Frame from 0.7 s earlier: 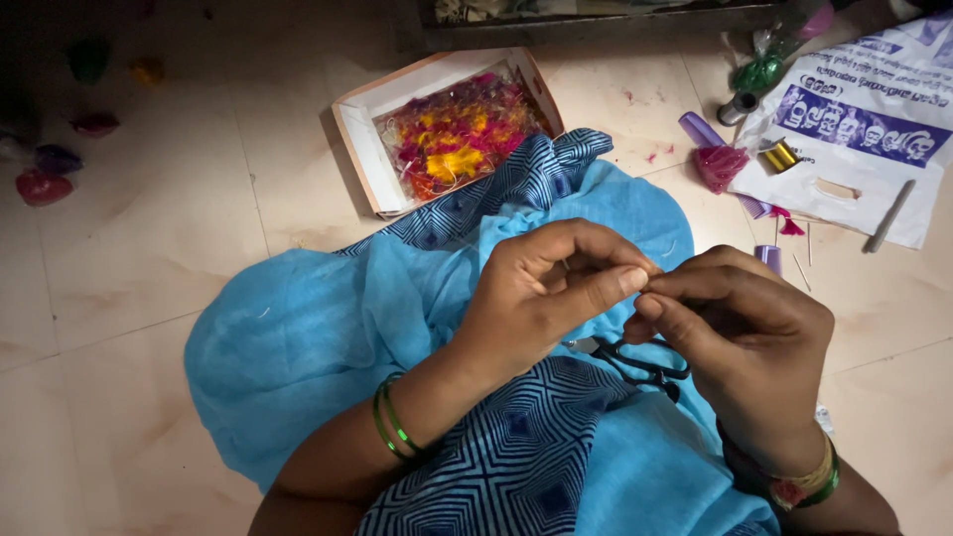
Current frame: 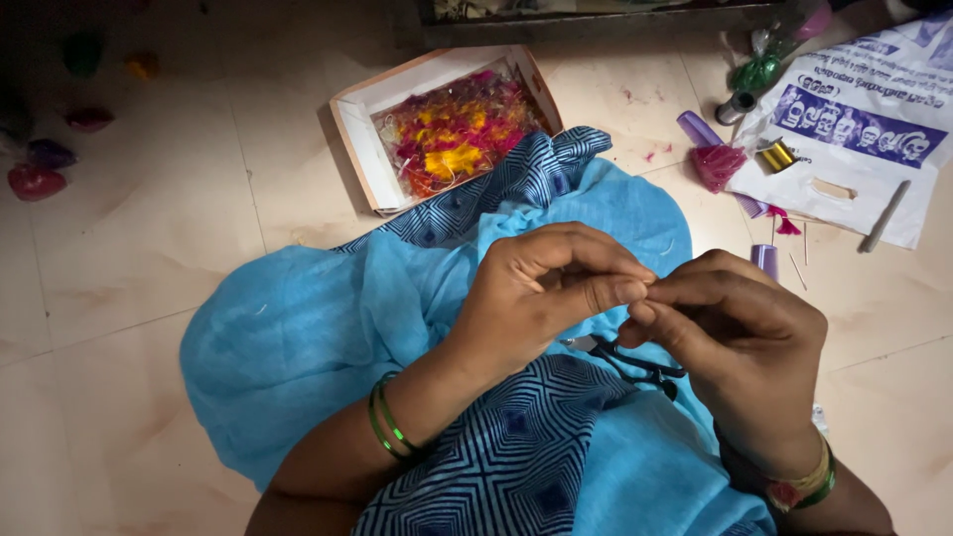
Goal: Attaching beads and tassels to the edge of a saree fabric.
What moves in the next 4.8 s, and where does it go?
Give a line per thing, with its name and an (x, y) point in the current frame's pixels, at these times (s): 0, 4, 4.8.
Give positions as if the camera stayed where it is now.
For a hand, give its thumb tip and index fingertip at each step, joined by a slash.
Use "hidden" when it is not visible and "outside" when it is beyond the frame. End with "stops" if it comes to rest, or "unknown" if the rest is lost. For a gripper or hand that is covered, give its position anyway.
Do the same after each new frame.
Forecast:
needle with white thread: (651, 286) hidden (663, 205)
left hand: (629, 295)/(637, 279) (349, 207)/(307, 185) (507, 316)/(517, 314)
right hand: (646, 310)/(645, 297) (805, 240)/(799, 237) (729, 200)/(727, 215)

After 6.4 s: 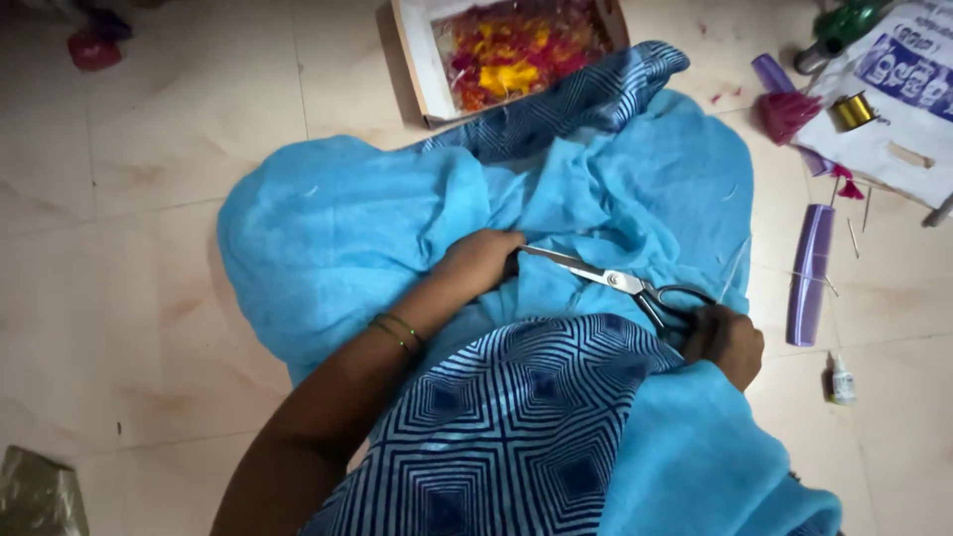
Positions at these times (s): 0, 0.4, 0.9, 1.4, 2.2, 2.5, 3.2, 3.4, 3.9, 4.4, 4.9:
black-handled scissors: (634, 286) (680, 257) (653, 246) stops
needle with white thread: hidden hidden hidden hidden (610, 123) (613, 117) (608, 114) (608, 112) (607, 111) (614, 117) outside
small magenta tassel: hidden hidden hidden hidden (599, 118) (596, 110) (610, 122) (612, 120) (609, 117) (614, 122) (618, 128)
left hand: (514, 260)/(520, 251) (528, 261)/(528, 252) (511, 264)/(514, 257) (526, 132)/(522, 132) (576, 117)/(596, 90) (580, 119)/(590, 94) (574, 111)/(593, 39) (573, 106)/(592, 30) (578, 107)/(596, 29) (599, 110)/(624, 15) (635, 57)/outside
right hand: (702, 312)/(707, 310) (718, 302)/(727, 302) (793, 282)/(795, 286) (880, 213)/(895, 208) (628, 155)/(634, 123) (637, 150)/(641, 114) (632, 146)/(639, 119) (631, 145)/(641, 120) (628, 145)/(640, 118) (606, 134)/(654, 39) outside

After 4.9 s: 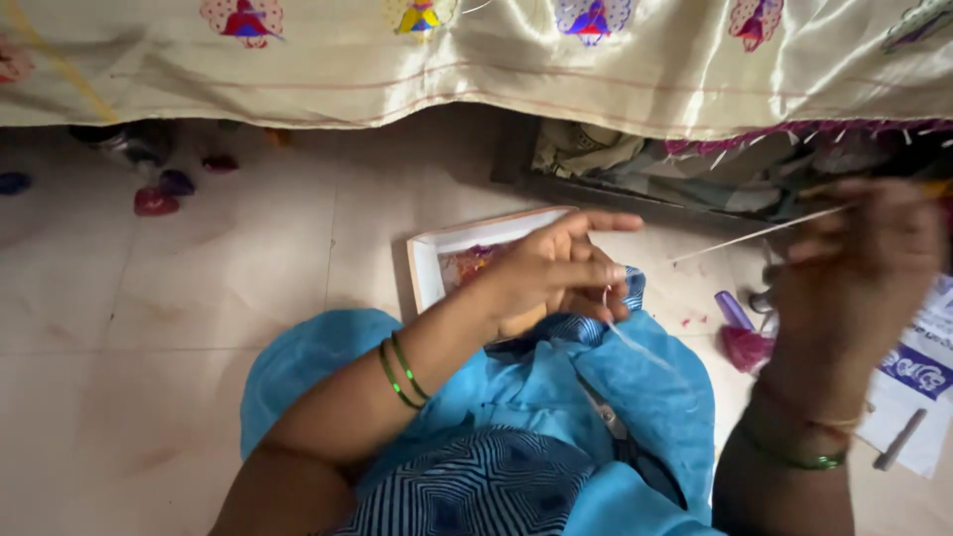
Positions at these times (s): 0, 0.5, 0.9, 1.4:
small magenta tassel: (606, 310) (604, 199) (619, 203) (623, 203)
left hand: (616, 270)/(636, 222) (624, 161)/(625, 171) (633, 165)/(638, 182) (636, 170)/(639, 186)
right hand: (865, 196)/(853, 209) (648, 180)/(649, 164) (647, 181)/(646, 172) (674, 186)/(682, 173)

